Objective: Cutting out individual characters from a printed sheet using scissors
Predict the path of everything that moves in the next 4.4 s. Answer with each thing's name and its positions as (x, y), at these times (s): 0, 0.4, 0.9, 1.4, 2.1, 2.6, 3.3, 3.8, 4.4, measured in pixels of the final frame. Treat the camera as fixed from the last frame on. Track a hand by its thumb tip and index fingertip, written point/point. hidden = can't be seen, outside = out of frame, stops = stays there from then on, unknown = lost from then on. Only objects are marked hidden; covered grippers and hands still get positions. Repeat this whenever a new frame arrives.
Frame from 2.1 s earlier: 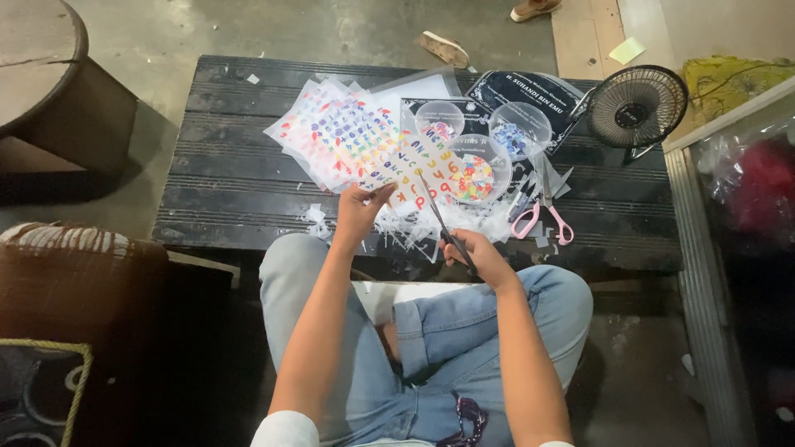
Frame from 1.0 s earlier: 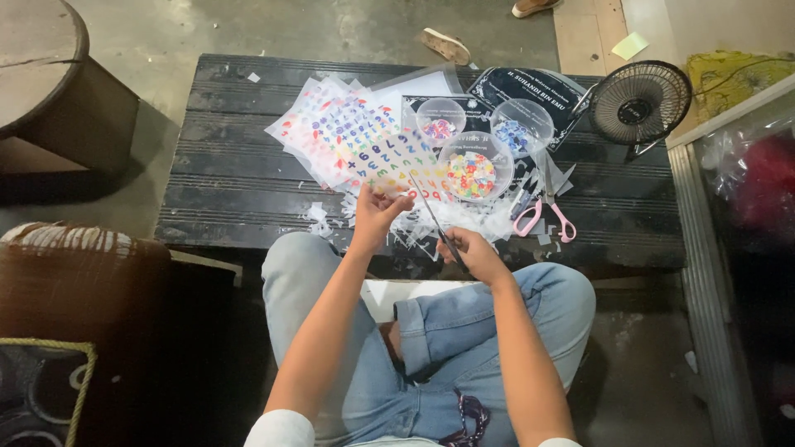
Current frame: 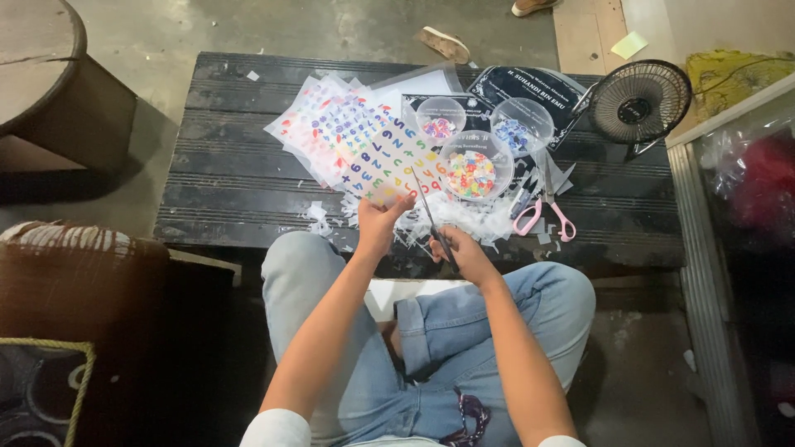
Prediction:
black-handled scissors: (435, 227) (434, 227) (434, 226) (434, 229) (447, 216) (447, 212) (447, 213) (444, 220) (433, 223)
sheet of colorful letters and numbers: (394, 163) (392, 160) (388, 157) (382, 157) (410, 177) (415, 179) (406, 187) (403, 187) (401, 182)
left hand: (415, 197)/(400, 187) (414, 198)/(399, 186) (410, 197)/(396, 188) (402, 194)/(391, 188) (422, 212)/(412, 203) (425, 218)/(413, 206) (421, 215)/(409, 207) (422, 219)/(415, 209) (408, 202)/(408, 196)
right hand: (427, 239)/(433, 250) (427, 241)/(436, 252) (427, 244)/(438, 254) (424, 245)/(432, 248) (427, 243)/(435, 217) (430, 239)/(436, 216) (431, 239)/(437, 216) (430, 243)/(436, 219) (418, 251)/(423, 223)

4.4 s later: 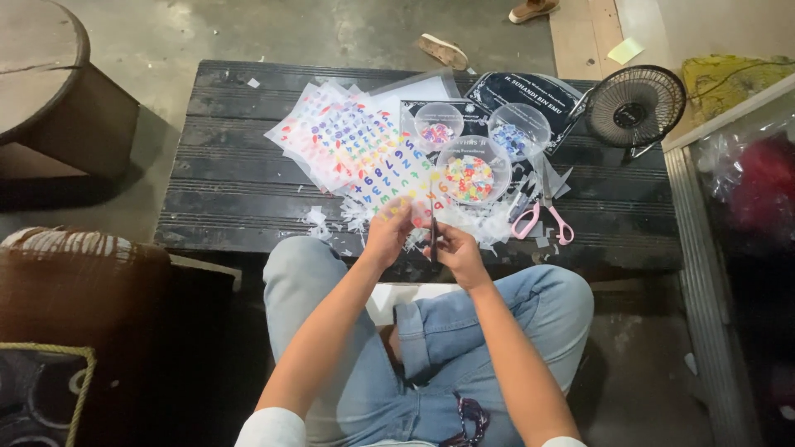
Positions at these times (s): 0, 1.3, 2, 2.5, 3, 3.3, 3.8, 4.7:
black-handled scissors: (434, 225) (416, 233) (426, 219) (426, 222) (423, 225) (419, 228) (451, 226) (502, 216)
sheet of colorful letters and numbers: (401, 184) (395, 186) (423, 184) (419, 181) (412, 198) (415, 201) (419, 202) (449, 199)
left hand: (409, 204)/(408, 198) (415, 212)/(398, 208) (410, 213)/(403, 207) (413, 212)/(423, 205) (417, 226)/(432, 222) (415, 236)/(426, 222) (412, 216)/(417, 209) (430, 232)/(426, 226)
right hand: (419, 253)/(424, 225) (414, 258)/(418, 233) (437, 239)/(446, 213) (434, 241)/(443, 217) (430, 252)/(438, 229) (422, 255)/(433, 232) (433, 227)/(440, 230) (456, 225)/(461, 222)

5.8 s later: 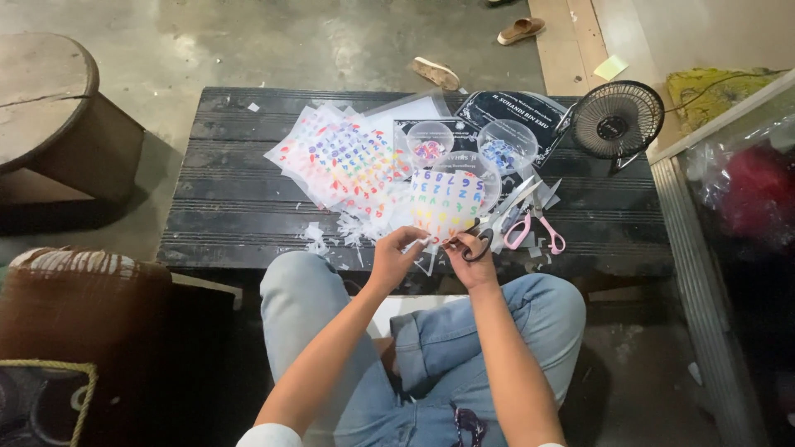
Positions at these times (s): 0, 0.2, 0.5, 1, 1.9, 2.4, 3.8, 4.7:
black-handled scissors: (489, 226) (488, 226) (486, 225) (488, 225) (488, 225) (464, 228) (456, 225) (430, 238)
sheet of colorful letters and numbers: (446, 205) (448, 204) (433, 223) (433, 213) (455, 204) (421, 215) (411, 216) (411, 216)
small red letter cutout: hidden hidden hidden hidden hidden hidden (429, 240) (401, 212)
left hand: (424, 244)/(425, 237) (423, 241)/(421, 235) (427, 242)/(422, 238) (424, 237)/(428, 234) (379, 208)/(385, 213) (392, 216)/(389, 211) (425, 242)/(425, 237) (400, 216)/(400, 212)
right hand: (457, 235)/(462, 232) (456, 236)/(463, 234) (452, 236)/(460, 236) (456, 233)/(464, 231) (456, 231)/(464, 230) (441, 236)/(450, 237) (426, 243)/(437, 238) (412, 246)/(419, 243)

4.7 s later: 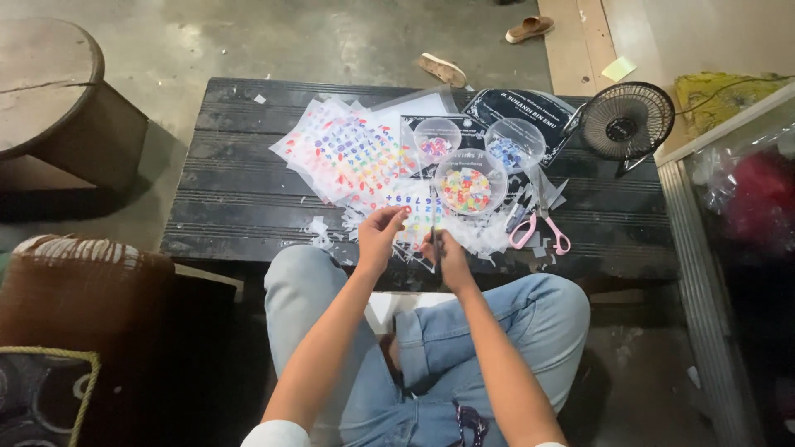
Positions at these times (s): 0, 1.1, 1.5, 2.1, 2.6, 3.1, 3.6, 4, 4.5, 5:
black-handled scissors: (435, 236) (419, 238) stops
small red letter cutout: (406, 210) (406, 208) (406, 208) (404, 208) (403, 207) (403, 205) (403, 205) (400, 205) (395, 204) (389, 201)
left hand: (406, 213)/(405, 209) (407, 212)/(406, 204) (405, 213)/(403, 203) (402, 212)/(400, 201) (403, 211)/(398, 200) (398, 211)/(397, 201) (396, 210)/(397, 199) (394, 209)/(395, 197) (389, 205)/(388, 192) (387, 203)/(385, 195)
right hand: (416, 244)/(423, 241) (408, 253)/(413, 258) (411, 251)/(415, 263) (408, 253)/(416, 269) (408, 252)/(418, 267) (409, 254)/(422, 266) (410, 255)/(422, 266) (410, 256)/(421, 267) stops

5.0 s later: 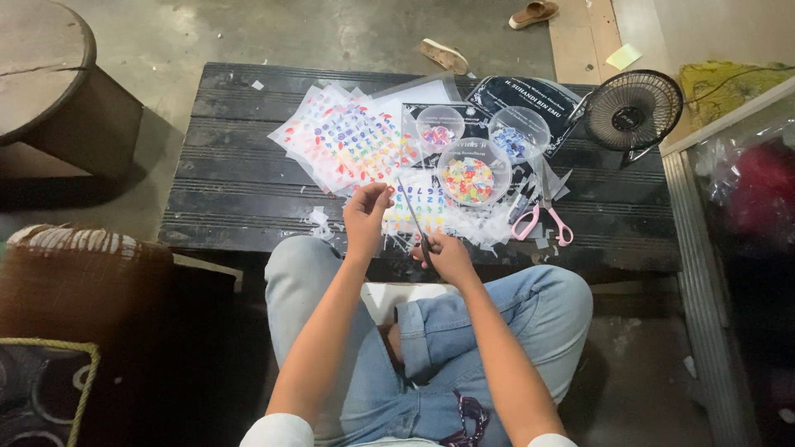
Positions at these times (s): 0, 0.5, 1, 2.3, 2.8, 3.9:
small red letter cutout: (390, 190) (388, 191) (394, 194) (404, 194) stops
left hand: (388, 192)/(386, 184) (387, 195)/(384, 187) (391, 196)/(389, 192) (403, 199)/(399, 193) (402, 202)/(402, 196) (402, 198)/(395, 188)

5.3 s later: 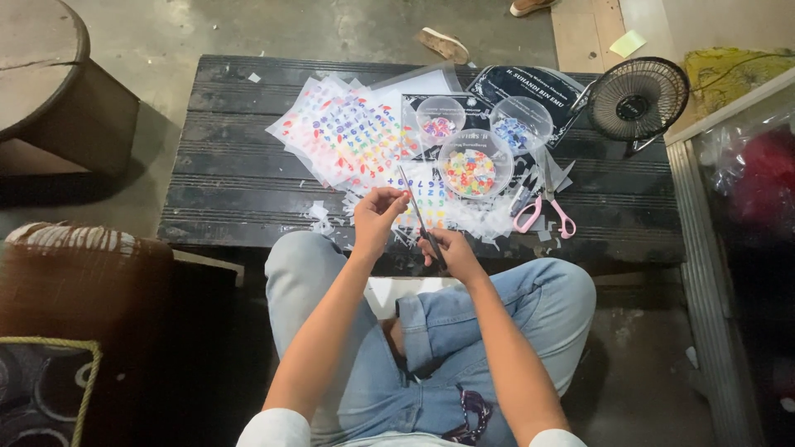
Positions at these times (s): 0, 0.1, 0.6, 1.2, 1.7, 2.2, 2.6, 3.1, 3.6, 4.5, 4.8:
small red letter cutout: (409, 194) (408, 192) (408, 192) (407, 190) (401, 189) (399, 191) (397, 190) (392, 188) (381, 186) (394, 190) (393, 189)
left hand: (408, 198)/(401, 193) (408, 197)/(401, 193) (406, 197)/(400, 190) (405, 196)/(400, 189) (397, 194)/(395, 187) (394, 193)/(391, 184) (393, 191)/(386, 180) (387, 189)/(381, 177) (372, 186)/(383, 173) (389, 195)/(395, 180) (388, 190)/(386, 179)

